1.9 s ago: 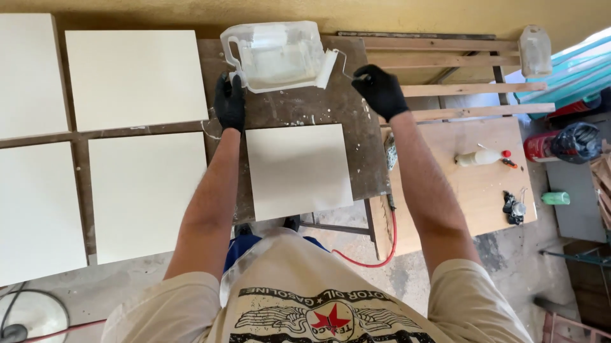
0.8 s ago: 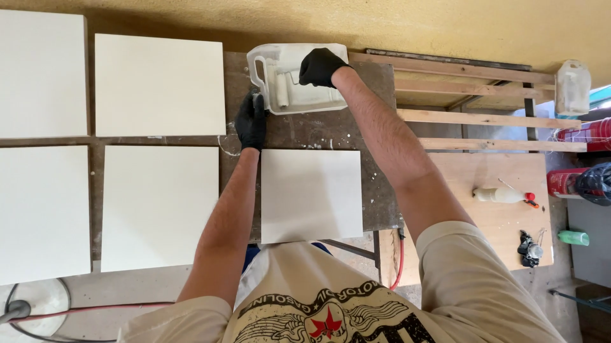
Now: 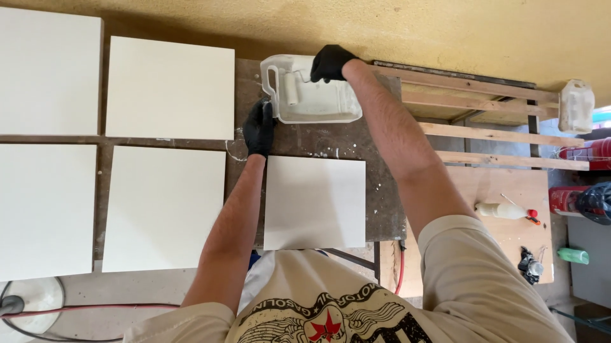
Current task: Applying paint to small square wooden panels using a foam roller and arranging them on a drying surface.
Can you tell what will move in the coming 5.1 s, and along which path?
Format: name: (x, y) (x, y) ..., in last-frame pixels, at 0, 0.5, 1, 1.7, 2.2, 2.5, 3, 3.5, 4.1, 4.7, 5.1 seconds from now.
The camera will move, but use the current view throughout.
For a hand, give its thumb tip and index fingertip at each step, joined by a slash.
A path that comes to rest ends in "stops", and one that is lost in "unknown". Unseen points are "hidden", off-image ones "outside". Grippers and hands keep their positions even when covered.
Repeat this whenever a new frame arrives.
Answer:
small white foam paint roller: (291, 88) (347, 88) (334, 77) (332, 81) (301, 98) (303, 106) (300, 109) (309, 113) (349, 110) (344, 167) (304, 207)
left hand: (271, 100)/(267, 99) (271, 101)/(267, 99) (272, 105)/(272, 102) (277, 100)/(271, 99) (277, 102)/(271, 101) (277, 102)/(271, 101) (277, 102)/(271, 102) (277, 101)/(272, 100) (272, 99)/(268, 98) (260, 154)/(247, 144) (266, 232)/(260, 218)
right hand: (325, 72)/(318, 67) (356, 71)/(347, 67) (354, 84)/(346, 84) (347, 88)/(344, 85) (317, 102)/(318, 99) (316, 117)/(316, 114) (307, 119)/(309, 125) (321, 118)/(322, 120) (370, 141)/(361, 135) (365, 202)/(358, 188) (316, 240)/(304, 227)

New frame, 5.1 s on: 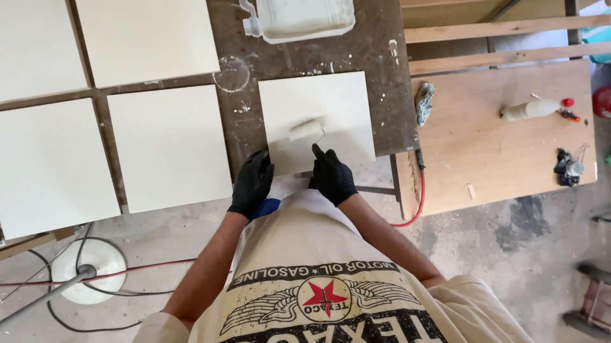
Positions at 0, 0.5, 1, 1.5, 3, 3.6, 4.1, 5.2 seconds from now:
small white foam paint roller: (306, 131) (304, 157) (296, 150) (290, 126) (293, 94) (308, 93) (318, 87) (329, 99)
left hand: (274, 164)/(266, 151) (266, 163)/(258, 164) (262, 163)/(256, 166) (265, 164)/(260, 163) (263, 158)/(261, 154) (267, 162)/(261, 161) (264, 162)/(259, 161) (265, 164)/(261, 154)
right hand: (324, 162)/(309, 152) (309, 190)/(309, 174) (300, 186)/(303, 168) (293, 160)/(295, 142) (300, 125)/(300, 108) (316, 121)/(317, 106) (326, 114)/(325, 103) (336, 122)/(335, 112)

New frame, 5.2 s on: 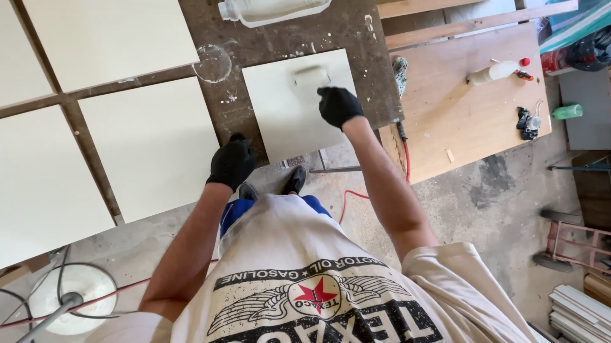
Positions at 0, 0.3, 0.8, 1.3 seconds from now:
small white foam paint roller: (311, 77) (321, 111) (328, 124) (337, 130)
left hand: (257, 150)/(250, 141) (253, 146)/(249, 155) stops
right hand: (321, 99)/(318, 90) (331, 134)/(328, 125) (335, 150)/(334, 139) (349, 153)/(344, 143)

